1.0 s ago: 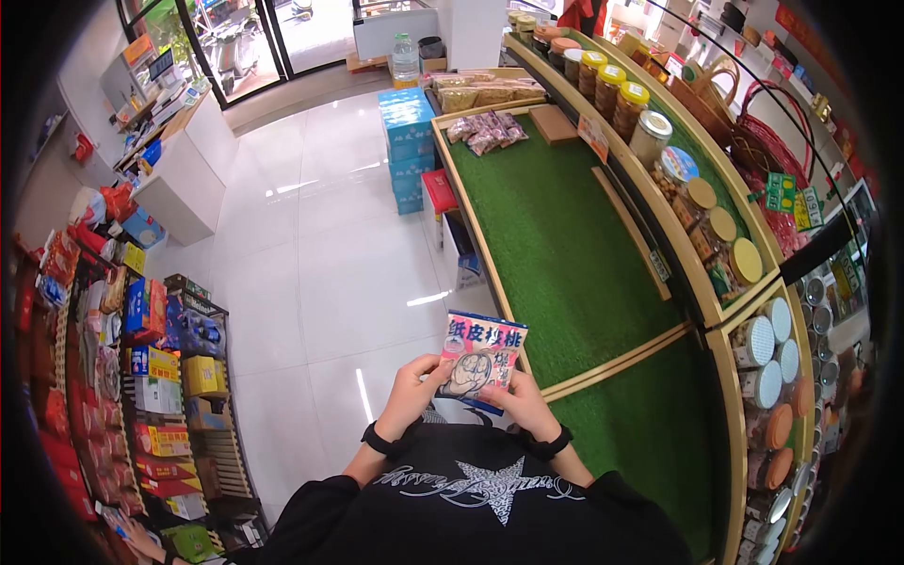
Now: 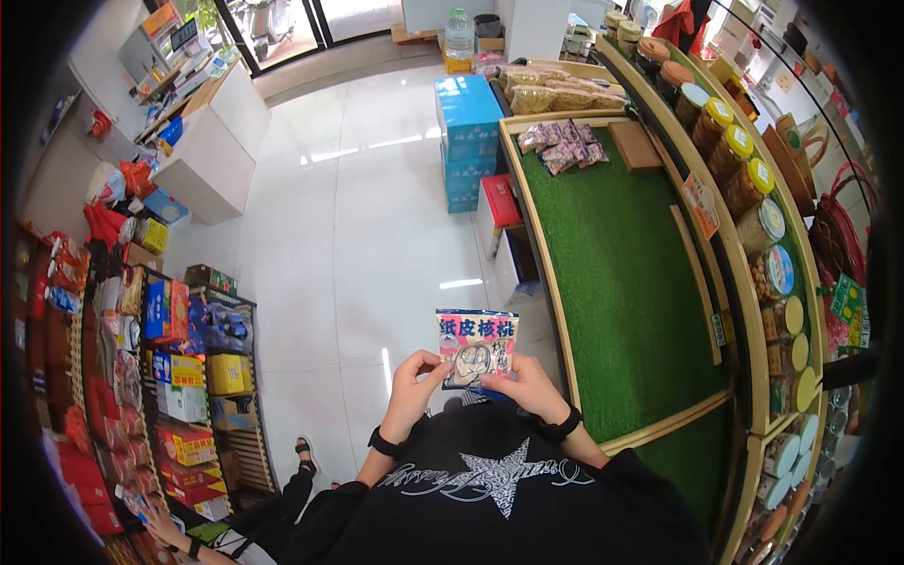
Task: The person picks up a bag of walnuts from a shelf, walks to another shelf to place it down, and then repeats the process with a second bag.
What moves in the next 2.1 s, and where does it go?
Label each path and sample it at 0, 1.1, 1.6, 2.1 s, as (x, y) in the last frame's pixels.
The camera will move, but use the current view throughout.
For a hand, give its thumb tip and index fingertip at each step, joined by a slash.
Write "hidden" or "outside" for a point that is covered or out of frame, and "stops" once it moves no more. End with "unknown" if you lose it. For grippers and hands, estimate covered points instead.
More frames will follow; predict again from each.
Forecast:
pink and blue walnut bags: (476, 350) (464, 174) (441, 144) (492, 112)
left hand: (449, 367)/(445, 369) (435, 178)/(431, 183) (413, 142)/(420, 151) (465, 102)/(473, 117)
right hand: (484, 380)/(481, 369) (463, 192)/(460, 191) (432, 157)/(431, 160) (486, 123)/(484, 127)

